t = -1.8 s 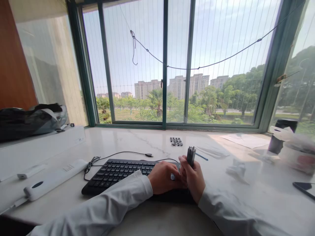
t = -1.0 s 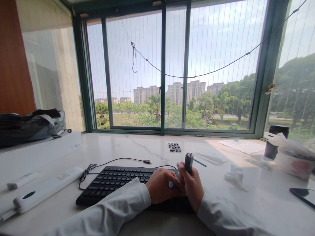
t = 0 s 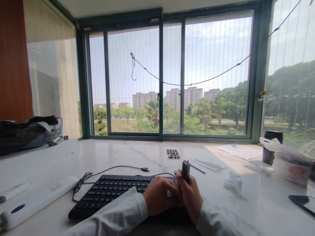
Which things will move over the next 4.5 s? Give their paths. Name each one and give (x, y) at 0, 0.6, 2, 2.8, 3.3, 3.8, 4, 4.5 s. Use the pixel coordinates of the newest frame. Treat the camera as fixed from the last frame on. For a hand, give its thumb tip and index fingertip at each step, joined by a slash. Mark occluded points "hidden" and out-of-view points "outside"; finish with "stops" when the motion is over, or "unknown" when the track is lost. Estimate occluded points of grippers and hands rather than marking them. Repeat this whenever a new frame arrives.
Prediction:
black keycap puller tool: (186, 173) (186, 173) hidden hidden (179, 176) stops
left hand: (183, 205)/(182, 203) (182, 204)/(183, 202) (184, 204)/(180, 202) (183, 200)/(179, 198) (170, 174)/(166, 173) (170, 170)/(171, 168) stops

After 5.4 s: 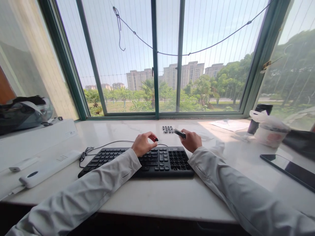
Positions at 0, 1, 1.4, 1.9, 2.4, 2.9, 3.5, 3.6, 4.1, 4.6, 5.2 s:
black keycap puller tool: (181, 134) (180, 134) (180, 134) (180, 134) (179, 135) (180, 133) (185, 125) (183, 126) (174, 128) stops
black keycap: (156, 140) (162, 128) (162, 128) (163, 129) (163, 129) hidden hidden hidden hidden hidden hidden
left hand: (157, 143)/(157, 140) (162, 130)/(162, 129) (162, 131)/(162, 129) (162, 131)/(162, 130) (162, 131)/(162, 130) (162, 128)/(160, 128) (160, 142)/(160, 142) (160, 142)/(160, 143) (163, 144)/(162, 144) (162, 145)/(162, 146) (162, 146)/(162, 147)
right hand: (181, 135)/(181, 135) (185, 137)/(185, 136) (185, 137)/(185, 137) (184, 138)/(184, 137) (184, 138)/(184, 137) (184, 137)/(184, 136) (176, 124)/(175, 129) (176, 123)/(175, 129) (168, 123)/(167, 129) (166, 127)/(167, 132) (166, 127)/(168, 133)

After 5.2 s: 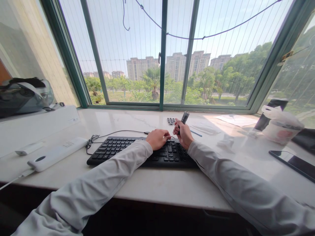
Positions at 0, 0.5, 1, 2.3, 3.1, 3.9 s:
black keycap puller tool: (183, 121) (181, 121) (181, 120) (181, 121) (177, 131) (180, 131)
left hand: (170, 137)/(169, 138) (170, 138)/(169, 138) (168, 137)/(168, 138) (174, 141)/(171, 139) (170, 129)/(170, 127) (168, 131)/(167, 128)
right hand: (175, 118)/(177, 124) (173, 118)/(175, 124) (174, 117)/(176, 125) (173, 118)/(176, 127) (174, 131)/(170, 127) (178, 132)/(180, 132)

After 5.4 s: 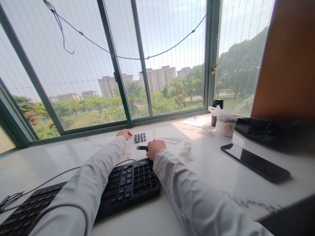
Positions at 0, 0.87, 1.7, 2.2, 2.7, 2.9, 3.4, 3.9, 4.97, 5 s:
black keycap puller tool: (143, 148) (143, 149) (142, 150) (138, 146) (141, 137) (132, 143) (128, 144) (129, 145) (126, 145) (126, 144)
right hand: (147, 150)/(149, 147) (148, 152)/(149, 148) (148, 151)/(148, 148) (142, 146)/(144, 147) (129, 137)/(135, 145) (120, 141)/(127, 148) (117, 144)/(125, 150) (117, 144)/(125, 151) (113, 147)/(123, 153) (114, 147)/(123, 153)

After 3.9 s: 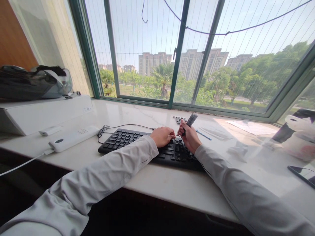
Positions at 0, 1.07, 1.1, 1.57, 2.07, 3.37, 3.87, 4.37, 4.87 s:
black keycap puller tool: (190, 123) (186, 121) (186, 121) (185, 127) (183, 132) (186, 131) (186, 128) (186, 129) (186, 130)
black keycap: hidden hidden hidden (177, 132) (177, 126) (175, 128) (169, 126) (167, 128) (168, 129)
left hand: (175, 137)/(174, 138) (176, 140)/(174, 139) (176, 140)/(174, 139) (176, 133)/(174, 133) (177, 126)/(176, 125) (172, 130)/(172, 128) (170, 131)/(171, 128) stops
right hand: (182, 118)/(183, 127) (175, 120)/(180, 128) (175, 120)/(180, 128) unknown

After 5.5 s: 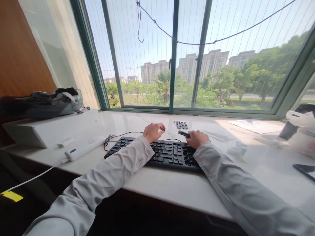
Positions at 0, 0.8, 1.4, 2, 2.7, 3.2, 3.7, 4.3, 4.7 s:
black keycap puller tool: (185, 134) (182, 136) (182, 135) (181, 135) (180, 130) (200, 124) (196, 125) (190, 127) (191, 127)
black keycap: (161, 128) (170, 120) stops
left hand: (164, 132)/(165, 130) (172, 121)/(171, 119) (173, 122)/(171, 120) (172, 123)/(172, 121) (174, 120)/(175, 119) (181, 136)/(180, 138) (181, 143)/(179, 145) (180, 144)/(176, 145) (178, 143)/(175, 145)
right hand: (186, 136)/(189, 138) (187, 139)/(187, 138) (187, 139)/(187, 138) (187, 139)/(186, 138) (184, 132)/(184, 132) (195, 116)/(192, 126) (189, 118)/(188, 126) (182, 122)/(183, 131) (181, 124)/(184, 132)

